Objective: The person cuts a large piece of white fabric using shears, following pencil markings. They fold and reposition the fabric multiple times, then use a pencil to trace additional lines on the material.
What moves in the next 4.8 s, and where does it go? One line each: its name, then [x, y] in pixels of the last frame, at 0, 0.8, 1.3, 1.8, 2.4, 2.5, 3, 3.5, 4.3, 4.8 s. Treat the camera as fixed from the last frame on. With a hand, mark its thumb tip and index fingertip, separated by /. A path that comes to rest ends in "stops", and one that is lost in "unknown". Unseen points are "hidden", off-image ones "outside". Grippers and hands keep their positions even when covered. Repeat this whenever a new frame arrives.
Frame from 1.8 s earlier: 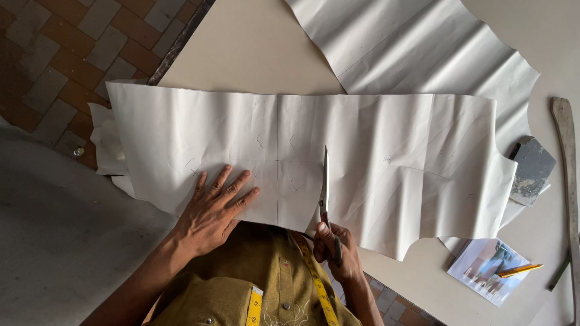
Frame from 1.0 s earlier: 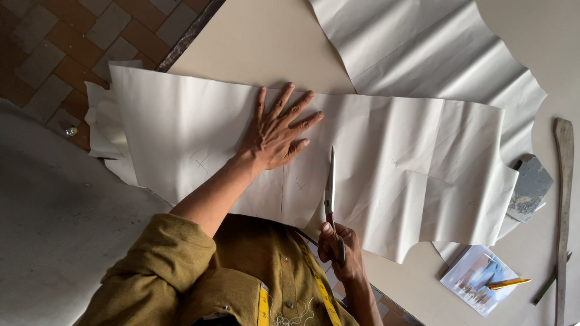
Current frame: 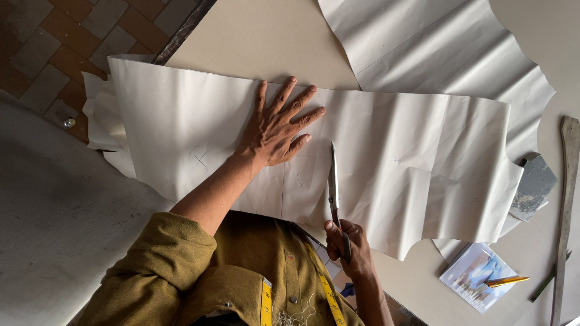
red-handled tailor's shears: [334, 203] [341, 190] [340, 177] [339, 162] [334, 149] [334, 150] [337, 144] [347, 151] [207, 287] [207, 287]
white sleeve piece with curved end: [219, 145] [219, 145] [219, 145] [219, 145] [219, 145] [219, 145] [219, 145] [219, 145] [201, 119] [215, 141]
left hand: [309, 136]/[321, 109] [310, 137]/[319, 104] [310, 137]/[315, 100] [311, 137]/[314, 98] [312, 136]/[312, 95] [312, 136]/[311, 94] [314, 139]/[312, 95] [317, 138]/[315, 94] [186, 118]/[120, 99] [149, 134]/[106, 79]
right hand: [329, 222]/[332, 238] [338, 211]/[343, 229] [339, 205]/[346, 222] [342, 196]/[351, 212] [344, 183]/[357, 199] [344, 183]/[359, 200] [346, 178]/[361, 195] [347, 175]/[359, 191] [252, 143]/[271, 113] [277, 142]/[289, 129]

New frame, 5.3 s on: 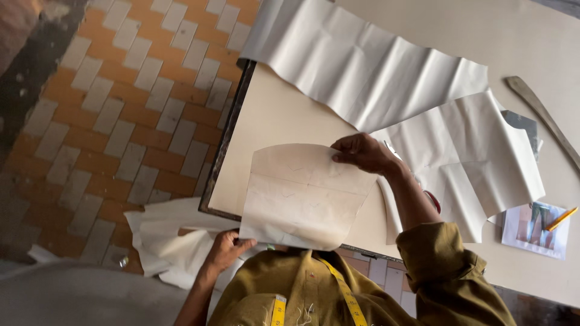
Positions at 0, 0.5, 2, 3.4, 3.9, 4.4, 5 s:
white sleeve piece with curved end: [301, 201] [264, 161] [326, 112] [325, 116] [329, 116] [327, 122] [324, 123]
left hand: [253, 246]/[250, 233] [199, 145]/[190, 150] [297, 181]/[286, 179] [277, 191]/[261, 181] [315, 202]/[319, 185] [317, 176]/[307, 170] [314, 174]/[304, 170]
right hand: [336, 159]/[335, 154] [378, 151]/[376, 146] [320, 217]/[327, 190] [324, 219]/[336, 191] [325, 219]/[338, 190] [324, 217]/[339, 188] [324, 217]/[342, 187]

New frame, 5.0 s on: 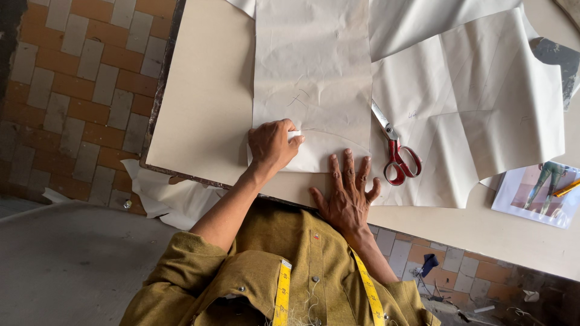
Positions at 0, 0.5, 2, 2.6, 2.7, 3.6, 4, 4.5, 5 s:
red-handled tailor's shears: [391, 138] [391, 138] [391, 138] [391, 138] [391, 138] [391, 138] [391, 138] [381, 158] [341, 234]
white sleeve piece with curved end: [313, 74] [314, 77] [325, 72] [327, 81] [328, 81] [315, 103] [296, 90] [285, 94] [270, 90]
left hand: [303, 139]/[293, 134] [303, 140]/[293, 135] [328, 201]/[317, 157] [329, 208]/[320, 162] [329, 208]/[320, 162] [289, 144]/[288, 126] [294, 160]/[296, 126] [264, 167]/[249, 129] [255, 159]/[238, 127]
right hand: [312, 190]/[336, 156] [314, 191]/[337, 157] [310, 199]/[324, 165] [316, 201]/[329, 170] [311, 202]/[326, 170] [320, 224]/[322, 195] [394, 189]/[401, 174] [383, 187]/[394, 193] [357, 254]/[363, 262]

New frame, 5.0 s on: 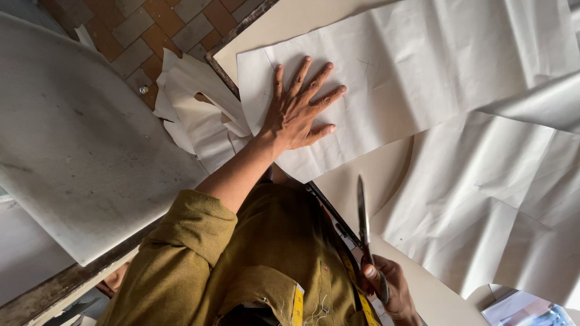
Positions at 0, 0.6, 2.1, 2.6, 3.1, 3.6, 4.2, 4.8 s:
red-handled tailor's shears: [365, 245] [436, 213] [462, 219] stops
white sleeve piece with curved end: [403, 72] [394, 79] [484, 108] [493, 113] [495, 113] [497, 111] [501, 108] [497, 106]
left hand: [334, 127]/[343, 87] [314, 171]/[338, 160] [381, 181]/[385, 183] [382, 190]/[392, 187] [389, 194]/[393, 183] [394, 191]/[393, 179] [410, 185]/[404, 170] [405, 182]/[402, 167]
right hand: [367, 269]/[361, 276] [411, 239]/[419, 231] [389, 215]/[408, 206] [388, 215]/[406, 209] [386, 215]/[410, 208] [392, 215]/[418, 204] stops

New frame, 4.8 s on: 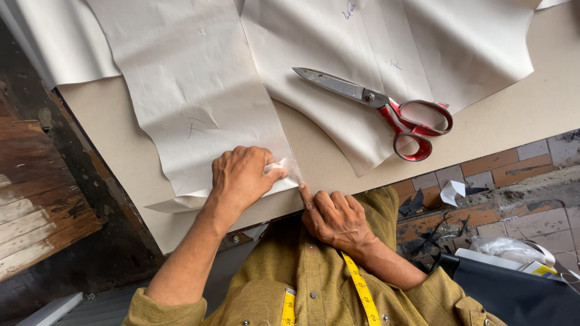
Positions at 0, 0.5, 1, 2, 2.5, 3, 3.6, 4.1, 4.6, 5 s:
red-handled tailor's shears: [376, 101] [376, 101] [371, 124] [363, 177] [365, 181] [367, 177] [404, 139] [426, 24] stops
white sleeve piece with curved end: [195, 91] [195, 96] [203, 134] [207, 129] [207, 129] [207, 129] [208, 145] [198, 158] [235, 190] [239, 173]
left hand: [285, 173]/[271, 167] [290, 180]/[292, 167] [322, 216]/[296, 184] [313, 211]/[281, 183] [313, 213]/[282, 184] [315, 212]/[281, 183] [288, 202]/[271, 182] [288, 187]/[290, 195] [308, 148]/[294, 114] [325, 116]/[377, 95]
right hand: [311, 204]/[303, 181] [313, 210]/[306, 186] [383, 171]/[386, 150] [362, 204]/[386, 212] [352, 225]/[384, 221] [351, 224]/[383, 224] [391, 183]/[411, 182] [361, 180]/[356, 137] [348, 152]/[354, 135] [361, 137]/[362, 132]

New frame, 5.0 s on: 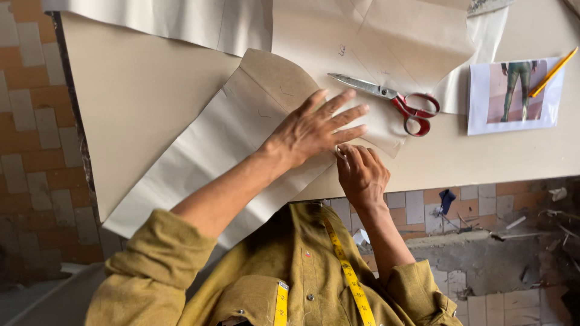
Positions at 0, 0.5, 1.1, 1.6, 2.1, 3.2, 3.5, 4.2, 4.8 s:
white sleeve piece with curved end: [227, 154] [265, 140] [269, 150] [275, 157] [268, 162] [254, 158] [250, 156] [249, 149] [250, 150]
left hand: [312, 128]/[361, 121] [341, 122]/[358, 130] [343, 120]/[351, 128] [342, 120]/[350, 128] [337, 129]/[345, 129] [327, 136]/[344, 130] [323, 139]/[344, 128] [325, 139]/[346, 127] [334, 134]/[362, 136]
right hand: [339, 152]/[343, 147] [353, 151]/[362, 137] [340, 158]/[354, 141] [341, 159]/[358, 140] [341, 161]/[356, 143] [353, 160]/[353, 141] [348, 163]/[342, 145] [358, 157]/[356, 134] [375, 164]/[386, 144]

